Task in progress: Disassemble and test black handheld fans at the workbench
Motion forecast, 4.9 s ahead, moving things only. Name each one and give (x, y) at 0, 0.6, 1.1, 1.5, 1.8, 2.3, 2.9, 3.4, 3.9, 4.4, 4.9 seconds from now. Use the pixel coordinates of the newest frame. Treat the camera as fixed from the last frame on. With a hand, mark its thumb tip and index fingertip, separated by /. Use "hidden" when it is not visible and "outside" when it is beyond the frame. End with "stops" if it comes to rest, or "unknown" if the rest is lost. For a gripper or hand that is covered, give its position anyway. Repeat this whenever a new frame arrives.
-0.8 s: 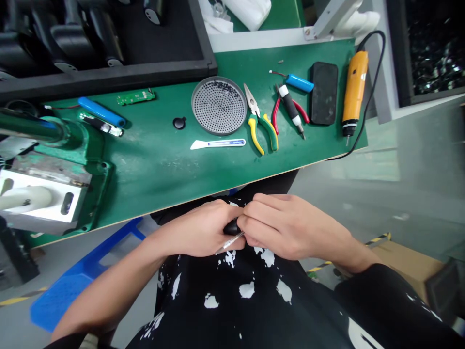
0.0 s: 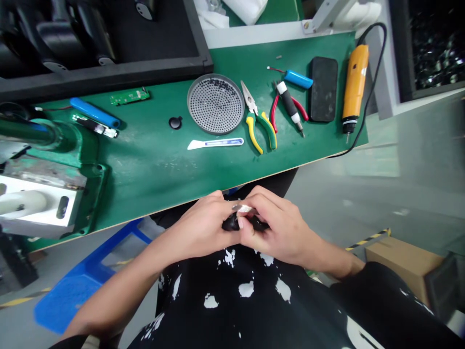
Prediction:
black handheld fan: (230, 223) (228, 221) (233, 217) (226, 208) (229, 210) (231, 209) (231, 208) (227, 213) (231, 211) (234, 208) (234, 206)
metal tweezers with white tape: (245, 209) (239, 240) (257, 209) (249, 212) (255, 209) (259, 194) (258, 189) (254, 202) (259, 187) (267, 183) (269, 178)
left hand: (244, 228)/(237, 230) (241, 228)/(230, 229) (242, 215)/(236, 220) (236, 210)/(232, 212) (238, 209)/(230, 215) (242, 203)/(229, 214) (240, 201)/(229, 211) (237, 213)/(238, 204) (240, 218)/(243, 201) stops
right hand: (244, 220)/(243, 220) (247, 226)/(236, 220) (247, 213)/(245, 215) (240, 215)/(233, 205) (240, 209)/(237, 208) (238, 205)/(241, 207) (240, 203)/(237, 200) (237, 210)/(236, 209) (243, 204)/(245, 208) (248, 199)/(247, 203) (250, 196)/(248, 202)

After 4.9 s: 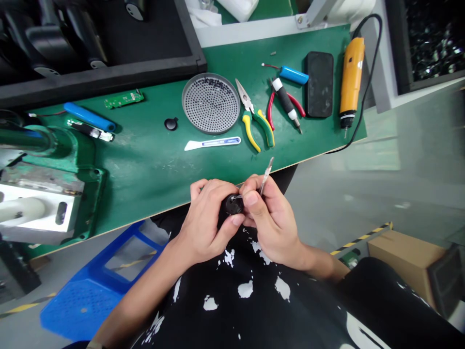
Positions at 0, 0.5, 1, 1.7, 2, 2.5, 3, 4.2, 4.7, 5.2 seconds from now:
black handheld fan: (232, 206) (227, 201) (214, 202) (218, 199) (217, 199) (219, 201) (220, 202) (218, 205) (226, 204) (220, 205)
metal tweezers with white tape: (266, 176) (271, 178) (240, 211) (244, 189) (238, 193) (241, 181) (249, 181) (239, 198) (248, 183) (243, 195)
left hand: (239, 215)/(240, 197) (237, 208)/(233, 187) (227, 202)/(229, 186) (229, 194)/(230, 183) (226, 189)/(227, 178) (230, 195)/(230, 189) (235, 200)/(230, 192) (239, 209)/(241, 189) (244, 214)/(246, 190) (240, 215)/(242, 195)
right hand: (247, 195)/(246, 201) (248, 194)/(243, 195) (235, 208)/(225, 202) (236, 195)/(233, 193) (239, 193)/(233, 194) (237, 197)/(240, 200) (240, 201)/(243, 201) (242, 199)/(235, 194) (243, 199)/(244, 196) (244, 202)/(233, 196)

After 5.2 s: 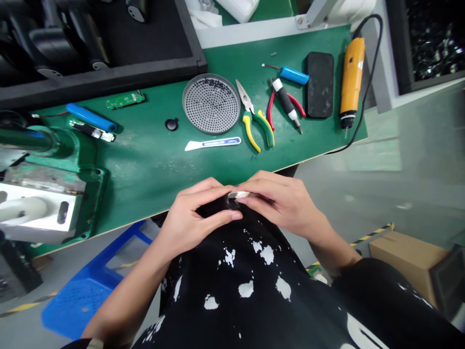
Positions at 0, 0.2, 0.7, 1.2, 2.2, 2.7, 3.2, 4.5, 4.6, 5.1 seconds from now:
black handheld fan: (220, 205) (221, 204) (225, 207) (217, 203) (225, 205) (226, 208) (222, 203) (223, 198) (220, 192) (212, 197)
metal tweezers with white tape: (243, 195) (245, 193) (243, 191) (242, 197) (240, 191) (245, 196) (252, 190) (253, 181) (259, 187) (306, 178)
left hand: (240, 215)/(242, 195) (239, 215)/(243, 196) (242, 219)/(244, 198) (239, 212)/(241, 193) (245, 218)/(247, 197) (248, 223)/(251, 203) (238, 214)/(242, 191) (240, 207)/(243, 186) (236, 202)/(238, 181) (226, 210)/(225, 181)
right hand: (244, 202)/(233, 196) (242, 201)/(237, 197) (244, 204)/(241, 199) (242, 202)/(233, 197) (245, 205)/(245, 201) (249, 210)/(250, 205) (244, 204)/(236, 194) (249, 196)/(253, 206) (250, 199)/(254, 208) (281, 189)/(279, 192)

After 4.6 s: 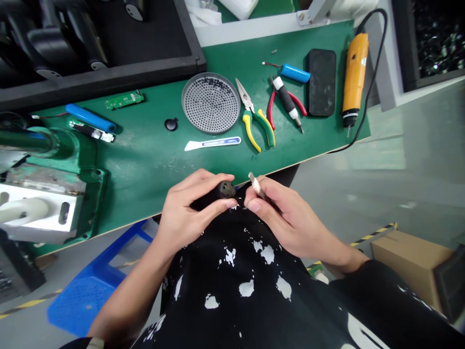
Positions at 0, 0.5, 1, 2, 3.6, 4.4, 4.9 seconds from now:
black handheld fan: (219, 193) (210, 198) (214, 189) (186, 195) (217, 214) (226, 200) (224, 198)
metal tweezers with white tape: (258, 188) (305, 179) (325, 177) (256, 96) stops
orange electric screwdriver: (355, 78) (355, 78) (355, 78) (361, 61) hidden hidden hidden
left hand: (235, 203)/(237, 182) (225, 211)/(223, 182) (224, 198)/(229, 179) (185, 191)/(199, 181) (240, 209)/(230, 207) (244, 197)/(234, 192) (240, 193)/(232, 192)
right hand: (249, 200)/(253, 209) (281, 189)/(279, 192) (322, 179)/(317, 184) (352, 75)/(365, 68) unknown

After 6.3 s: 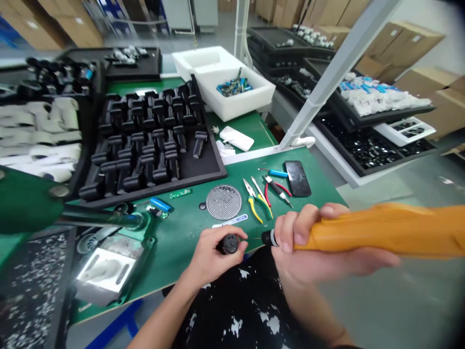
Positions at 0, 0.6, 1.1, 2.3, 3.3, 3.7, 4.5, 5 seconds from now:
black handheld fan: (229, 244) (215, 195) (203, 241) (201, 252) stops
orange electric screwdriver: (363, 233) (336, 163) (313, 178) stops
white and blue pry tool: (230, 221) (230, 221) (230, 221) (236, 227) (230, 238) (221, 236) (231, 240) (228, 241)
left hand: (246, 243)/(249, 240) (226, 199)/(215, 191) (207, 245)/(207, 233) (197, 256)/(198, 244) (199, 256)/(202, 244) (200, 256)/(202, 245) (200, 256)/(202, 245) (199, 257)/(202, 240)
right hand: (414, 260)/(329, 216) (328, 167)/(331, 163) (283, 179)/(281, 176) (241, 234)/(238, 230) (242, 234)/(233, 236) (234, 237)/(228, 237) (241, 237)/(233, 238) (245, 238)/(236, 239)

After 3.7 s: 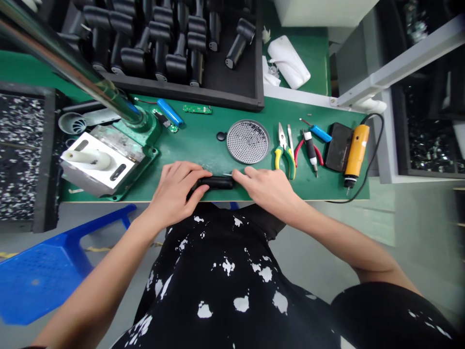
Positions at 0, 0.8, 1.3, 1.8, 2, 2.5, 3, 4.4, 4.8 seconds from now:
black handheld fan: (211, 182) (211, 182) (212, 182) (209, 184) (199, 184) (194, 184) (206, 183) (219, 173) (219, 173)
white and blue pry tool: (232, 175) (239, 183) (237, 184) (228, 185) (206, 184) (231, 176) (257, 167) (244, 178) (237, 175)
left hand: (205, 186)/(210, 176) (205, 186)/(210, 176) (205, 186)/(212, 171) (204, 188)/(208, 159) (205, 189)/(201, 153) (204, 189)/(197, 151) (200, 191)/(200, 174) (211, 156)/(215, 162) (210, 156)/(215, 155)
right hand: (247, 180)/(239, 179) (254, 184)/(243, 182) (259, 186)/(246, 185) (250, 186)/(243, 188) (228, 185)/(225, 189) (222, 187)/(218, 186) (255, 177)/(252, 176) (255, 182)/(253, 183) (250, 178)/(247, 178)

